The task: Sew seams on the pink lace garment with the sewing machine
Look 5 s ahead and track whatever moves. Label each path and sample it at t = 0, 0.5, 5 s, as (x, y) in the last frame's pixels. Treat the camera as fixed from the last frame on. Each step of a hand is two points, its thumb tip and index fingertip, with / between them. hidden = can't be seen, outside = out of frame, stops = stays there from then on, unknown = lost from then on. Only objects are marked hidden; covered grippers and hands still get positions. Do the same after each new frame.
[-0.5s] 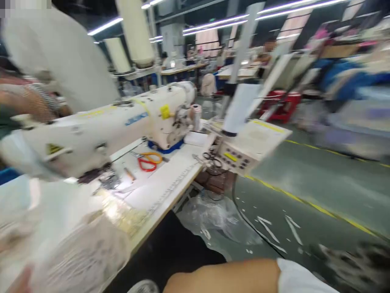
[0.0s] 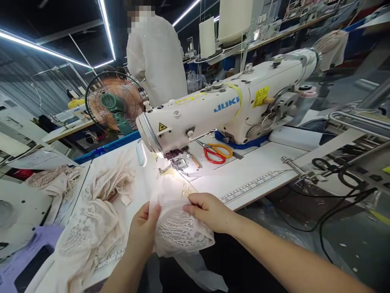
pink lace bra garment: (177, 224) (186, 222) (172, 220)
left hand: (161, 205)/(164, 200) (180, 212)/(178, 206) (182, 190)/(182, 195)
right hand: (184, 209)/(198, 212) (186, 208)/(197, 212) (186, 229)/(172, 214)

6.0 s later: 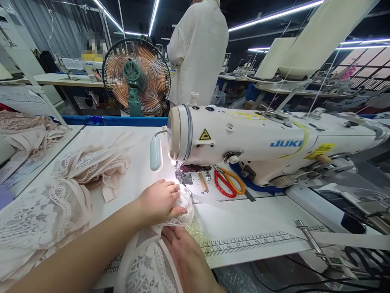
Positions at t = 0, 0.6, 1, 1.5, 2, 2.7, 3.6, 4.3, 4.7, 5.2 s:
pink lace bra garment: (160, 240) (165, 244) (162, 251) (157, 243) (158, 231) (156, 223) (153, 207) (163, 209) stops
left hand: (185, 211)/(179, 198) (181, 230)/(177, 195) (167, 233)/(176, 225) (169, 212)/(176, 210) (174, 204)/(176, 205) (173, 193)/(178, 192) unknown
right hand: (178, 241)/(165, 211) (199, 214)/(184, 196) (195, 211)/(195, 217) (192, 226)/(185, 223) (188, 224)/(180, 210) (186, 218)/(177, 206) (175, 240)/(174, 210) (176, 218)/(172, 225) (180, 215)/(181, 229) (184, 211)/(186, 224)

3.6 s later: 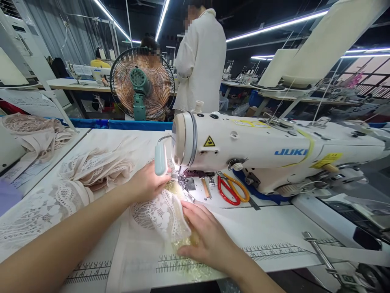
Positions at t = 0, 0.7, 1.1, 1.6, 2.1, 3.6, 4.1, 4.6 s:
pink lace bra garment: (155, 212) (166, 213) (167, 215) (168, 214) (169, 214) (170, 194) (170, 188) hidden
right hand: (177, 246)/(176, 215) (179, 223)/(175, 231) (183, 221)/(183, 235) (187, 216)/(188, 230) (186, 213)/(190, 227) (194, 214)/(183, 192) (197, 220)/(183, 194) (211, 240)/(196, 233)

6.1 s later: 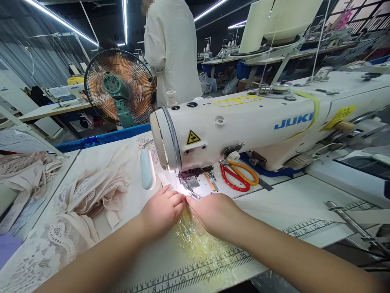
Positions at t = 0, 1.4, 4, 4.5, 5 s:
pink lace bra garment: (166, 179) (144, 152) (139, 150) stops
pink lace bra garment: (46, 248) (46, 248) (167, 268) (168, 249) (184, 274)
left hand: (181, 207)/(184, 207) (143, 190)/(143, 187) outside unknown
right hand: (206, 217)/(189, 197) (199, 212)/(194, 214) unknown

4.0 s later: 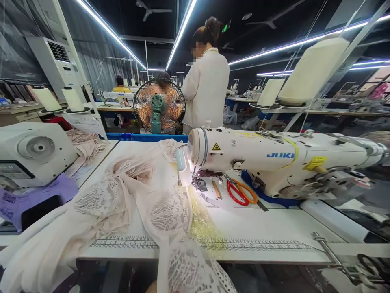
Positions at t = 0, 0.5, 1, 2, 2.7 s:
pink lace bra garment: (174, 236) (172, 226) (182, 241) (177, 240) (182, 258)

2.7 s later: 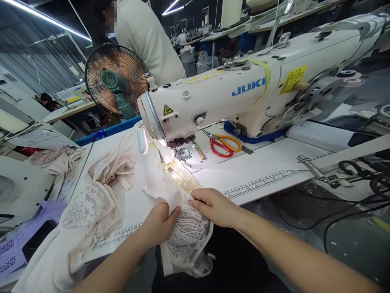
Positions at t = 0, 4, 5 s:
pink lace bra garment: (183, 226) (192, 209) (172, 205)
left hand: (183, 207)/(175, 219) (173, 170)/(175, 170) (178, 175)/(179, 181)

